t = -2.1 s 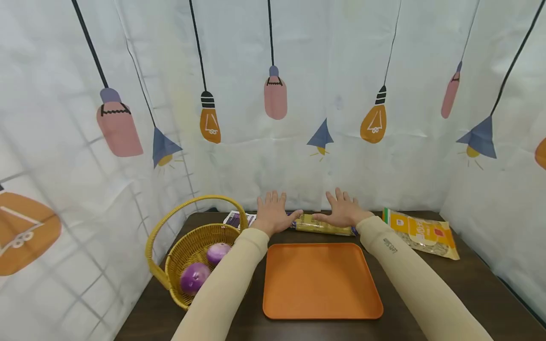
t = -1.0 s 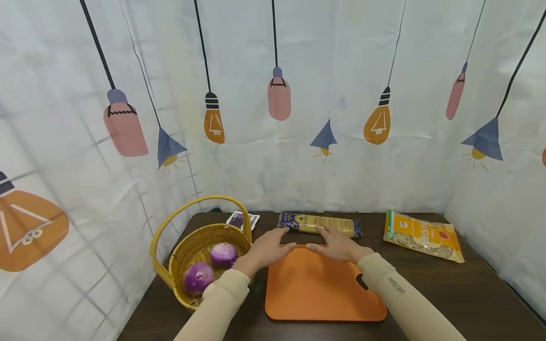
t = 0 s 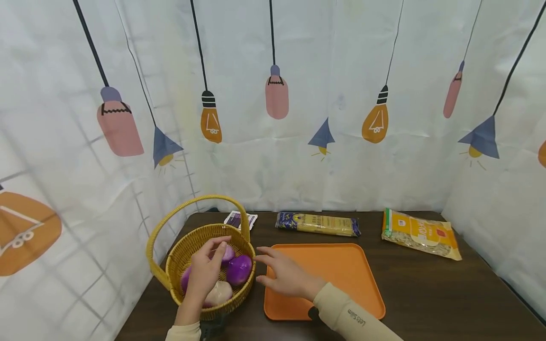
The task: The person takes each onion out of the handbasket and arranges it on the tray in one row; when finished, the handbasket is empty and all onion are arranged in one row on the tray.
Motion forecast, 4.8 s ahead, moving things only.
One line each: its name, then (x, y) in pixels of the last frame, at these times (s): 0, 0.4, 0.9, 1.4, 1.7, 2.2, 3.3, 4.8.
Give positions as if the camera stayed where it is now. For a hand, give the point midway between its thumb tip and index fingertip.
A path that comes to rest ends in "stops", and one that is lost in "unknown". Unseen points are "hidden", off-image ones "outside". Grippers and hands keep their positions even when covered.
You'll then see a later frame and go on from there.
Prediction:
yellow wicker handbasket: (206, 264) (206, 264) (211, 265) (217, 265) (218, 265) stops
deep purple onion: (240, 269) (240, 269) (240, 269) (246, 268) (247, 267) (245, 267) (242, 263) (287, 254)
left hand: (217, 242) (141, 256) (152, 253) (169, 265) (172, 269) stops
right hand: (245, 272) (234, 276) (235, 274) (239, 267) (236, 262) (235, 271) (233, 267) (279, 255)

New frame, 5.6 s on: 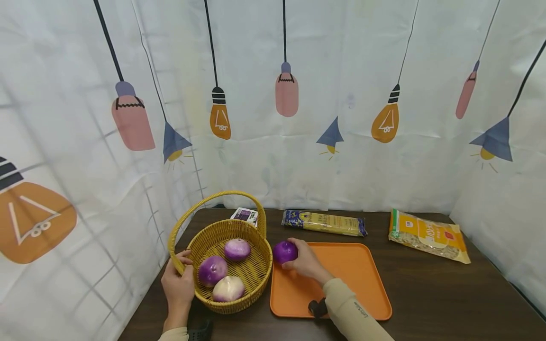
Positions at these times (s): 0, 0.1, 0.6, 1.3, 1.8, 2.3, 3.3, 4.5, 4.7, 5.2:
white onion with purple tinge: (229, 290) (229, 290) (229, 290) (229, 290) (229, 290) (229, 290) (228, 289) (227, 288) (227, 287) (233, 277)
right hand: (277, 256) (277, 256) (277, 257) (282, 252) (281, 241) (253, 253) (216, 280) (215, 294) (215, 292) (219, 281)

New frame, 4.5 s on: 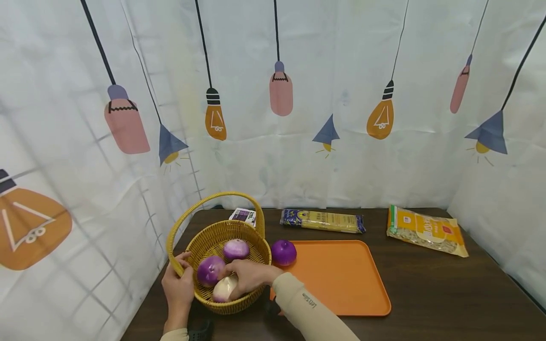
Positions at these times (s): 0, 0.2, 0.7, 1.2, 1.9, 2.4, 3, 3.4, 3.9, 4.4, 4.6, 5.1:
white onion with purple tinge: (226, 289) (226, 288) (231, 278) (246, 268) (272, 261) (290, 258) (307, 254) stops
right hand: (214, 295) (214, 293) (217, 282) (233, 270) (259, 263) (279, 258) (297, 253) (302, 256) stops

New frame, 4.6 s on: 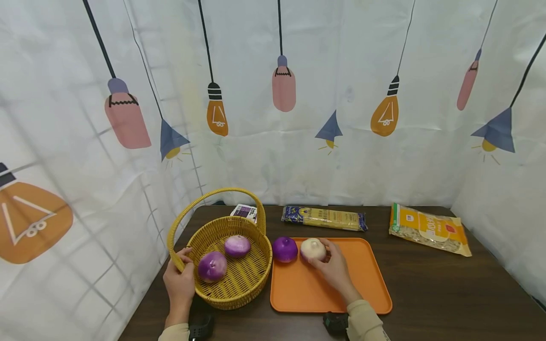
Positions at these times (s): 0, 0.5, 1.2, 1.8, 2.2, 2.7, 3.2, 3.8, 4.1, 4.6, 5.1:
right hand: (307, 251) (306, 251) (307, 251) (309, 242) (289, 246) (261, 263) (233, 263) (218, 259) (213, 258) (204, 260) (201, 261)

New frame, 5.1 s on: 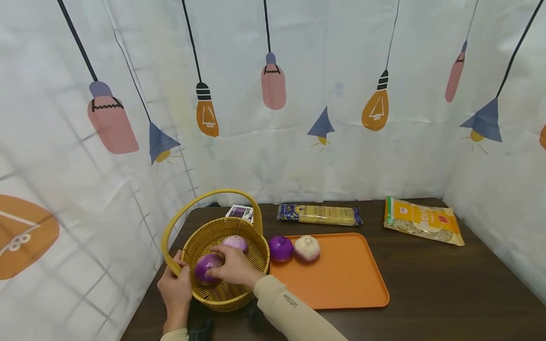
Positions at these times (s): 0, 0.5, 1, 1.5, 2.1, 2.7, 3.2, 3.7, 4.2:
half purple, half white onion: (209, 269) (209, 275) (208, 281) (208, 279) (208, 278) (223, 269) (235, 265) (246, 259) (255, 257)
right hand: (197, 265) (196, 272) (196, 283) (194, 284) (192, 278) (209, 271) (219, 268) (234, 262) (240, 261)

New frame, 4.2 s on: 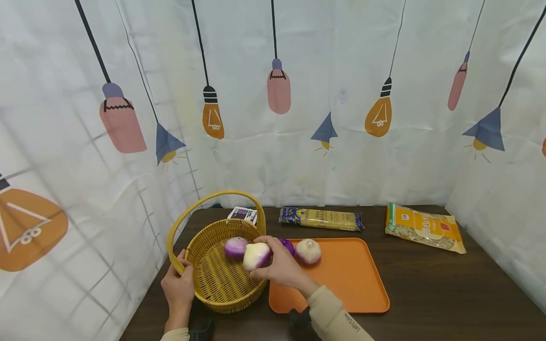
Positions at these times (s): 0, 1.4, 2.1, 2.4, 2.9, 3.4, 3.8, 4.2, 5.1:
half purple, half white onion: (257, 258) (293, 258) (314, 258) (324, 255) (332, 253) (339, 255) (338, 254) stops
right hand: (242, 261) (280, 259) (304, 257) (315, 254) (324, 252) (331, 253) stops

